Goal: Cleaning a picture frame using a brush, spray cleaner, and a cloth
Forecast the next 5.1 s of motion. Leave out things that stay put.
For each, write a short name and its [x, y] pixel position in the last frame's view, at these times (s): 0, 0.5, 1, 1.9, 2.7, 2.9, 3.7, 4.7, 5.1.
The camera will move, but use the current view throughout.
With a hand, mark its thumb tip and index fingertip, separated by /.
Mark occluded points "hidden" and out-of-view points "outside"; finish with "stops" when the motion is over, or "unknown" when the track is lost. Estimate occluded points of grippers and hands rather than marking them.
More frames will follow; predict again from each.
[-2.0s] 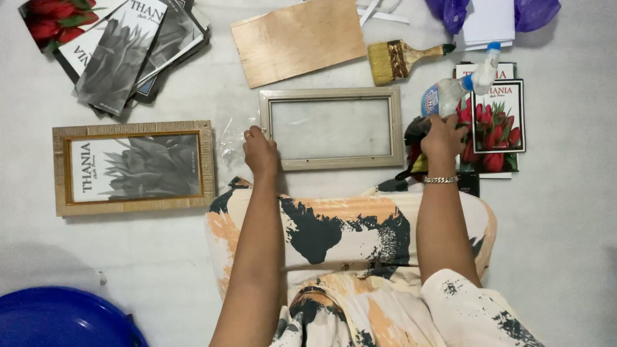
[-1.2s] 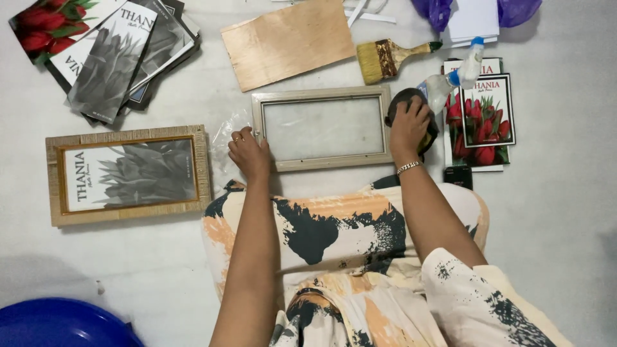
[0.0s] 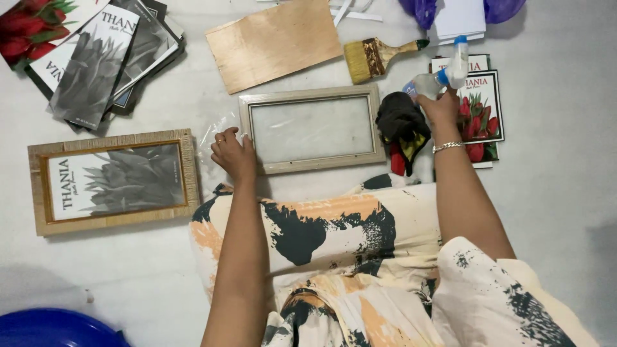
wide paintbrush with green-tipped handle: [376, 58] [376, 58] [376, 58] [382, 62] [362, 126] [356, 135] [373, 93] [313, 92] [306, 83]
left hand: [250, 141]/[237, 133] [247, 139]/[236, 132] [246, 140]/[237, 133] [240, 130]/[235, 123] [242, 132]/[238, 127] [247, 152]/[246, 150] [242, 145]/[241, 144] stops
right hand: [433, 89]/[453, 86] [428, 92]/[450, 88] [391, 116]/[401, 106] [391, 50]/[410, 51] [366, 114]/[367, 115] [359, 126]/[356, 122] [376, 84]/[379, 80] [310, 86]/[320, 80] [304, 85]/[310, 77]

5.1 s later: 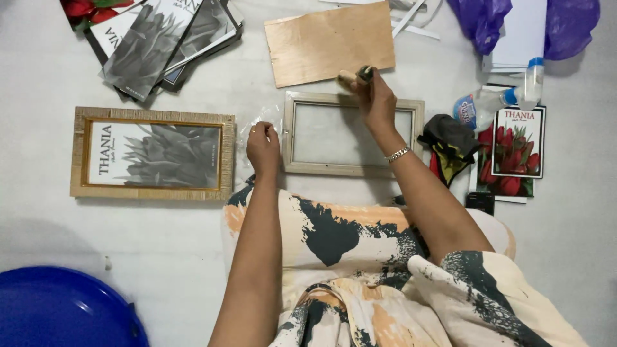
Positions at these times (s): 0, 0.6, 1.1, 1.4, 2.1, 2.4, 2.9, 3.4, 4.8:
wide paintbrush with green-tipped handle: [355, 82] [316, 120] [313, 127] [319, 80] [305, 99] [327, 106] [406, 103] [427, 124] [425, 99]
right hand: [352, 83]/[359, 76] [308, 111]/[315, 103] [304, 115]/[311, 106] [312, 84]/[319, 72] [303, 105]/[304, 95] [333, 115]/[331, 101] [415, 108]/[407, 90] [419, 111]/[437, 103] [423, 83]/[436, 82]

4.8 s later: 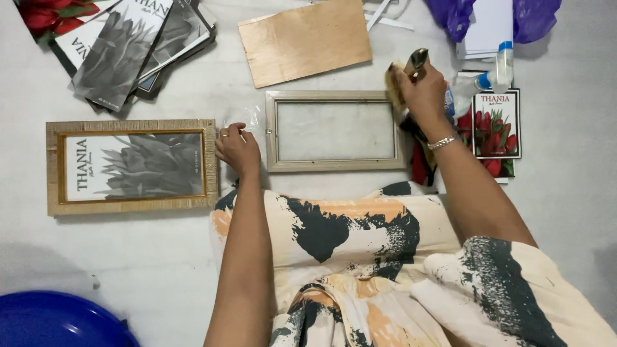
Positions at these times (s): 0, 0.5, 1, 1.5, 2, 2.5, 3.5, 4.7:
wide paintbrush with green-tipped handle: [401, 89] [362, 137] [300, 102] [295, 101] [328, 104] [358, 92] [390, 103] [401, 96]
right hand: [397, 74]/[410, 71] [352, 135]/[358, 128] [299, 97]/[304, 85] [288, 96]/[296, 86] [327, 97]/[331, 90] [358, 87]/[364, 76] [394, 100]/[395, 93] [393, 92]/[407, 80]

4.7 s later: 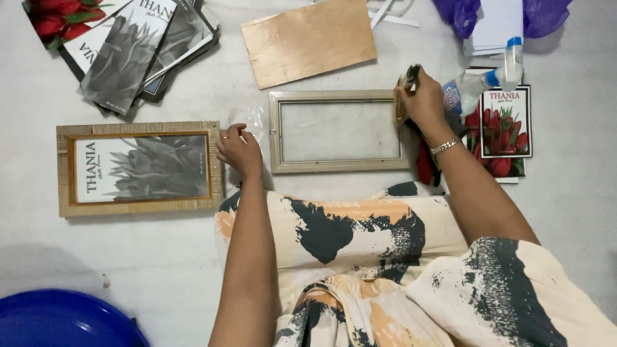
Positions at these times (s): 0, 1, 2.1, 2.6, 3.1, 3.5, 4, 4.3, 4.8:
wide paintbrush with green-tipped handle: [404, 94] [302, 108] [352, 130] [327, 122] [342, 138] [409, 122] [401, 90] [393, 88] [357, 82]
right hand: [396, 91]/[411, 78] [299, 104]/[310, 97] [352, 127]/[363, 118] [321, 121]/[332, 110] [348, 142]/[350, 126] [417, 130]/[417, 115] [404, 97]/[406, 81] [396, 91]/[399, 84] [359, 90]/[356, 76]

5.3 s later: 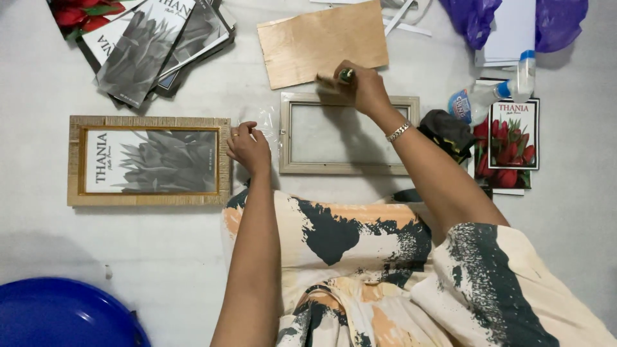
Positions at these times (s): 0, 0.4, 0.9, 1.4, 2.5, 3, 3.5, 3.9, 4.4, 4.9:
wide paintbrush with green-tipped handle: [335, 85] [311, 117] [308, 123] [300, 97] [396, 100] [338, 116] [352, 124] [338, 138] [420, 118] [415, 91]
right hand: [333, 93]/[333, 74] [315, 115]/[312, 104] [310, 117]/[308, 107] [299, 93]/[310, 88] [389, 96]/[405, 81] [342, 112]/[354, 105] [345, 122]/[358, 114] [338, 133]/[350, 127] [421, 119]/[428, 114] [417, 90]/[423, 79]

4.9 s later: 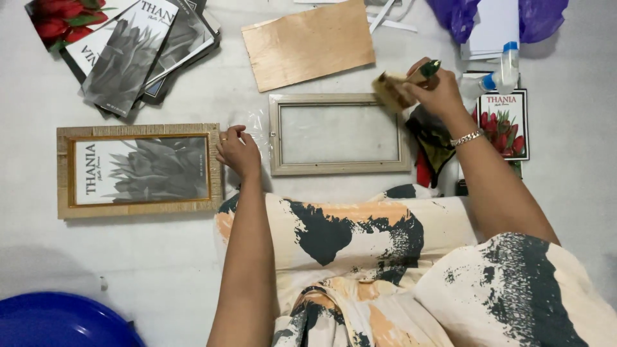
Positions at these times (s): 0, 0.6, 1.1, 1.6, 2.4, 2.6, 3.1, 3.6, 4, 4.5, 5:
wide paintbrush with green-tipped handle: [400, 88] [407, 53] [410, 68] stops
clear spray cleaner bottle: [473, 86] [473, 86] [473, 86] [473, 86] [418, 129] [404, 155] [418, 143] [487, 81] [473, 81] [468, 75] [468, 75]
dark cloth with yellow and red parts: [431, 138] [431, 138] [431, 138] [431, 138] [431, 138] [431, 138] [431, 138] [431, 138] [431, 138] [430, 138] [399, 138]
right hand: [403, 87]/[409, 75] [410, 59]/[411, 44] [391, 69]/[386, 61] [466, 102]/[484, 113] [428, 89]/[411, 96] [369, 125]/[376, 133] [392, 107]/[401, 103] [505, 69]/[521, 57] [504, 60]/[522, 54] [421, 124]/[442, 110] [399, 126]/[397, 110]

